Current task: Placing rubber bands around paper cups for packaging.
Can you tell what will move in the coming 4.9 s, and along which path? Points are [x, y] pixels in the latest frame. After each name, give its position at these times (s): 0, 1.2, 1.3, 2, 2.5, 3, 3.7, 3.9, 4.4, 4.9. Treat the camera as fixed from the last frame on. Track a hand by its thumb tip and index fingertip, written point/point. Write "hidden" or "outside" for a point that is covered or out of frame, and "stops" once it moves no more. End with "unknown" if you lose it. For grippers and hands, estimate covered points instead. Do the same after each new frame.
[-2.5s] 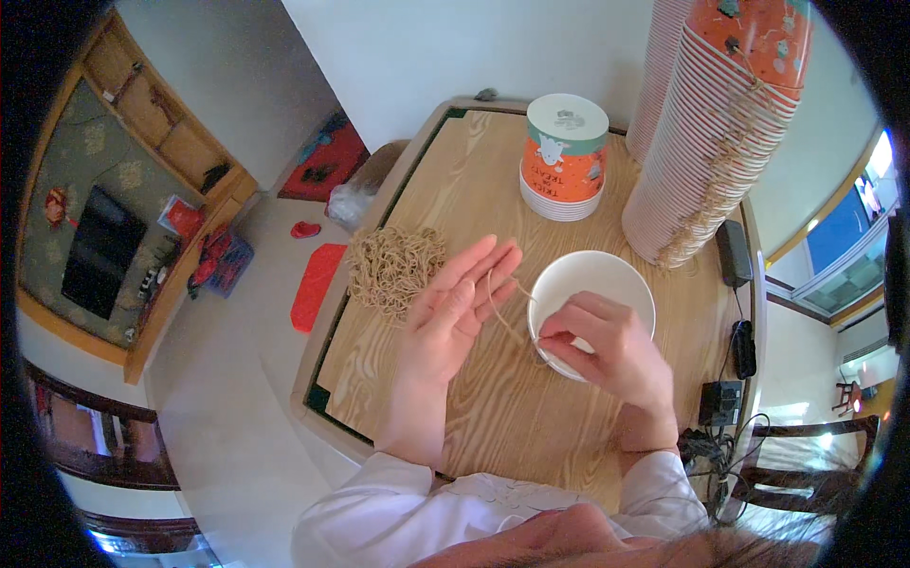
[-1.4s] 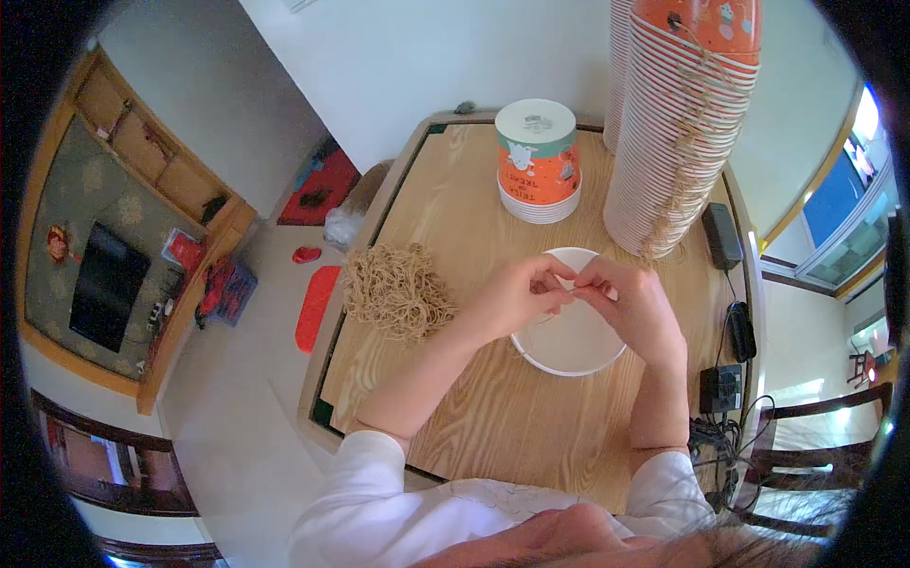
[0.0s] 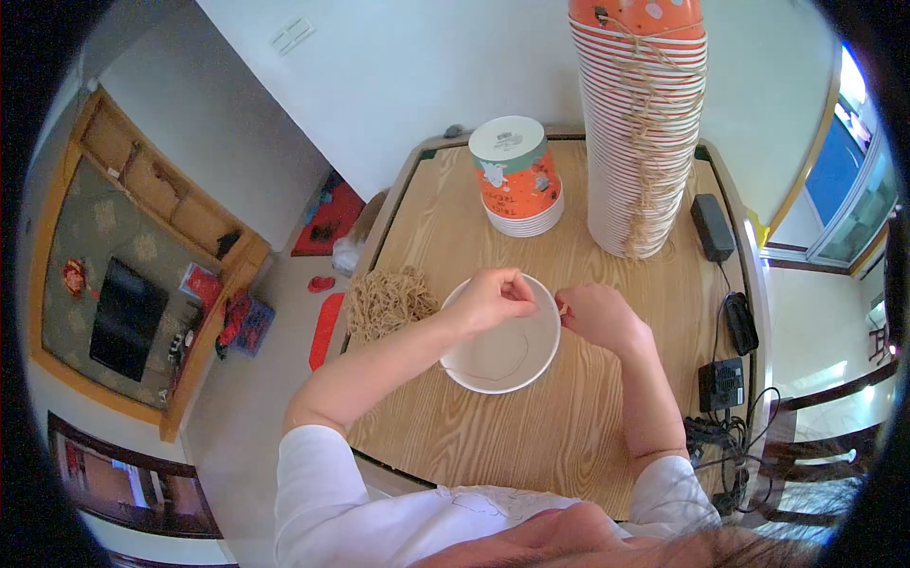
orange paper bucket with white inside: [499, 334] [499, 334] [499, 334] [499, 334] [499, 334] [497, 334] [497, 334] [500, 333] [543, 394] [557, 393]
piece of tan twine: [520, 341] [546, 292] [545, 292] [537, 296] [541, 296] [540, 310] [551, 303] [546, 291] [490, 372] [514, 368]
left hand: [533, 310]/[531, 302] [533, 295]/[537, 295] [529, 293]/[534, 294] [529, 294]/[532, 294] [539, 304]/[537, 305] [542, 318]/[537, 315] [544, 315]/[542, 303] [536, 301]/[537, 287] [522, 337]/[516, 331] [523, 325]/[523, 317]
right hand: [559, 319]/[562, 312] [561, 295]/[559, 284] [559, 294]/[559, 283] [551, 299]/[555, 292] [549, 297]/[558, 296] [573, 300]/[580, 300] [563, 310]/[561, 302] [569, 300]/[568, 294] [555, 310]/[552, 305] [554, 307]/[553, 303]

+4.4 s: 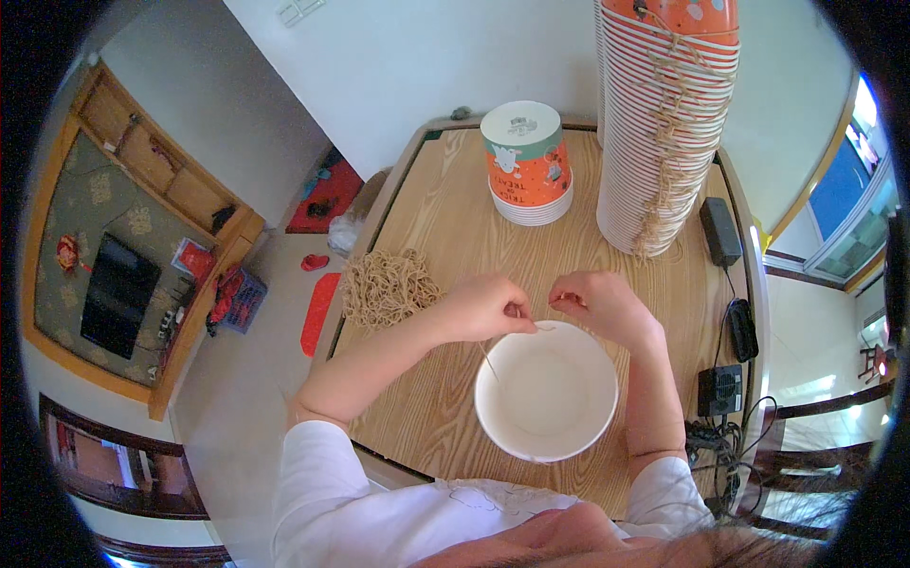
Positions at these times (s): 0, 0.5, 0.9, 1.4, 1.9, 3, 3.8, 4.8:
piece of tan twine: [492, 365] [516, 362] [532, 359] [541, 365] [549, 365] [542, 367] [546, 367] [550, 370]
left hand: [527, 330]/[520, 324] [528, 319]/[529, 310] [538, 318]/[550, 314] [533, 298]/[536, 307] [527, 297]/[536, 304] [529, 294]/[542, 293] [537, 309]/[540, 300] [528, 308]/[533, 303]

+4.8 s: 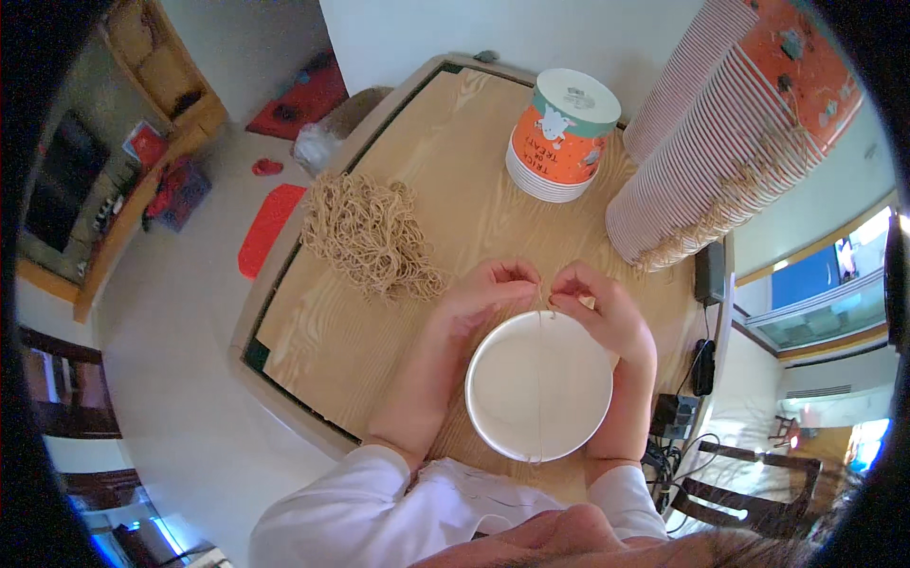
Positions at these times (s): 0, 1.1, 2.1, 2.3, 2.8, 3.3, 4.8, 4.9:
piece of tan twine: [540, 364] [555, 365] [560, 364] [564, 361] [562, 363] [577, 359] [592, 350] [592, 351]
left hand: [532, 291]/[537, 287] [541, 275]/[546, 268] [553, 296]/[565, 295] [553, 301]/[562, 294] [550, 298]/[550, 294] [556, 296]/[560, 290] [537, 307]/[540, 305] [537, 308]/[540, 306]
right hand: [559, 303]/[556, 291] [557, 307]/[561, 281] [565, 300]/[565, 259] [566, 299]/[567, 259] [558, 310]/[573, 298] [571, 301]/[574, 292] [581, 302]/[582, 292] [582, 304]/[582, 294]

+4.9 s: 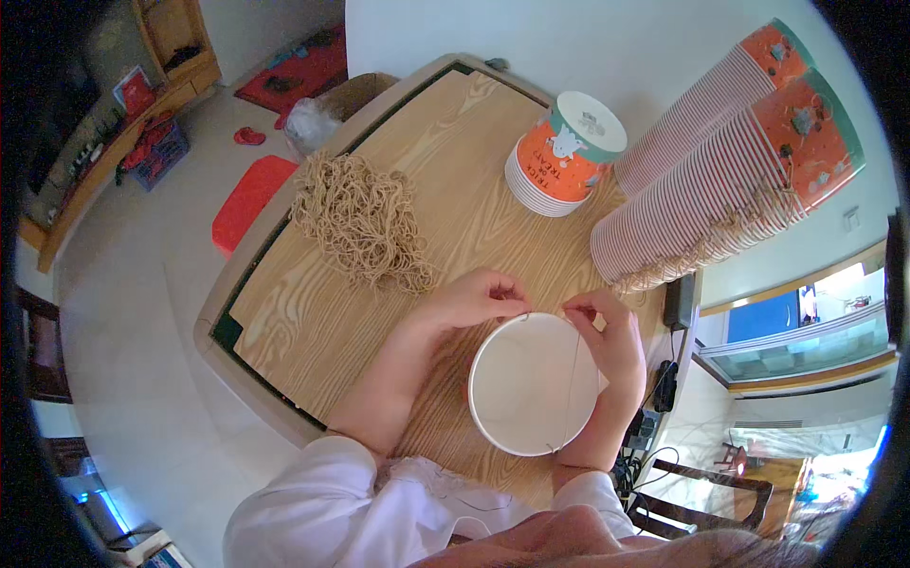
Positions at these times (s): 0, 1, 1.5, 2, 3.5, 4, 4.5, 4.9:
orange paper bucket with white inside: [533, 383] [525, 250] [795, 160] [850, 121] [812, 139] stops
orange paper bucket with white inside: [570, 149] [570, 149] [570, 149] [570, 149] [573, 147] [636, 90] [510, 307] [513, 355]
piece of tan twine: [576, 358] [546, 281] [707, 68] hidden hidden hidden hidden hidden
left hand: [528, 312]/[528, 312] [489, 298]/[495, 256] [672, 200]/[685, 112] [812, 135]/[809, 78] [544, 230]/[546, 216] [550, 218]/[551, 199] [454, 250]/[451, 249] [448, 252]/[444, 247]
right hand: [571, 313]/[572, 304] [581, 293]/[579, 257] [787, 261]/[834, 225] [855, 182]/[873, 160] [593, 149]/[597, 141] [699, 109]/[699, 100] [611, 228]/[599, 221] [543, 307]/[537, 274]

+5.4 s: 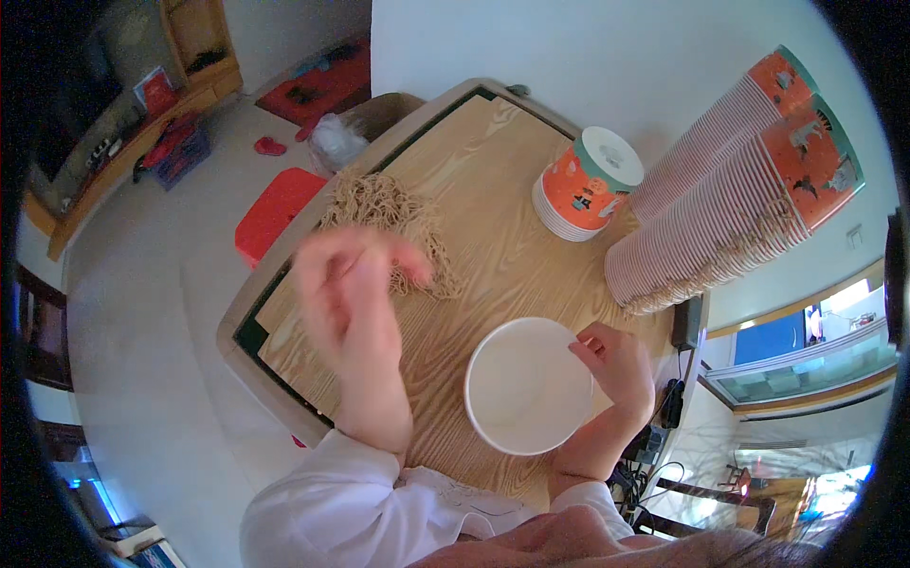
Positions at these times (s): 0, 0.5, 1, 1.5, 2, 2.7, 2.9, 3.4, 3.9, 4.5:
piece of tan twine: [398, 241] [264, 338] [544, 323] [461, 316] [547, 327] [569, 331] [576, 333] [573, 327] [542, 341] [557, 333]
right hand: [577, 351]/[584, 336] [585, 342]/[597, 309] [550, 344]/[553, 324] [576, 343]/[573, 332] [559, 343]/[554, 328] [575, 350]/[580, 328] [584, 341]/[589, 329] [583, 323]/[584, 325] [567, 323]/[568, 324] [564, 342]/[560, 330]

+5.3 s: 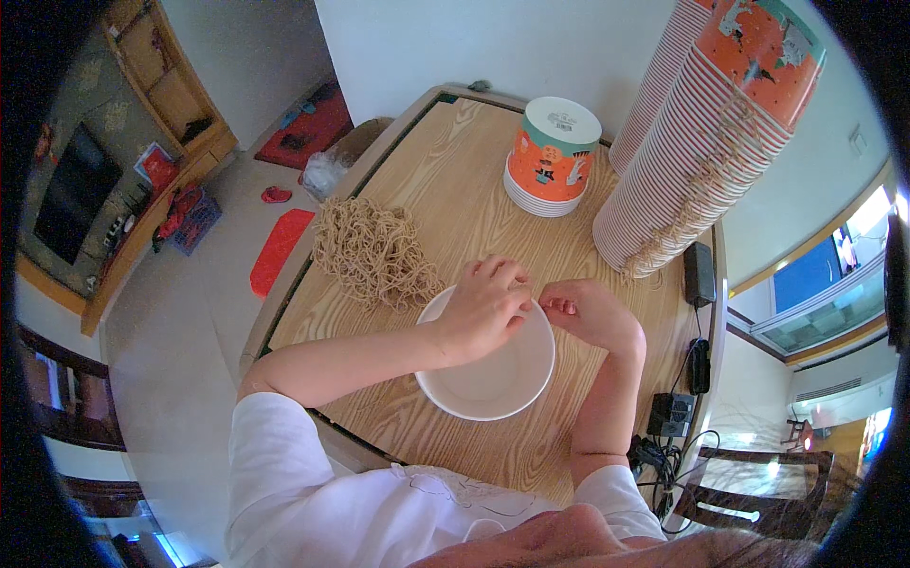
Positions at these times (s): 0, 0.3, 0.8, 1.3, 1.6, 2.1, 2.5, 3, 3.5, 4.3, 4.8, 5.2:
orange paper bucket with white inside: [485, 352] [484, 352] [480, 348] [476, 350] [481, 364] [488, 369] [488, 371] [515, 381] [512, 377] [511, 383] [507, 376] [519, 375]
piece of tan twine: [536, 301] [532, 292] [524, 296] [522, 294] [533, 284] [513, 303] [508, 308] [529, 310] [527, 305] [531, 313] [527, 308] [537, 306]
left hand: [518, 319]/[520, 310] [518, 311]/[520, 305] [514, 307]/[514, 300] [513, 309]/[510, 304] [504, 310]/[499, 305] [499, 309]/[492, 301] [529, 293]/[527, 303] [533, 307]/[539, 313] [530, 305]/[535, 313] [527, 311]/[529, 321] [507, 298]/[509, 304] [521, 320]/[537, 308]
right hand: [548, 314]/[544, 306] [546, 312]/[540, 298] [551, 304]/[545, 290] [534, 304]/[532, 299] [559, 288]/[561, 285] [557, 289]/[560, 284] [547, 280]/[547, 274] [543, 301]/[531, 289] [538, 298]/[533, 286] [544, 292]/[550, 294] [543, 292]/[547, 292] [538, 303]/[540, 300]

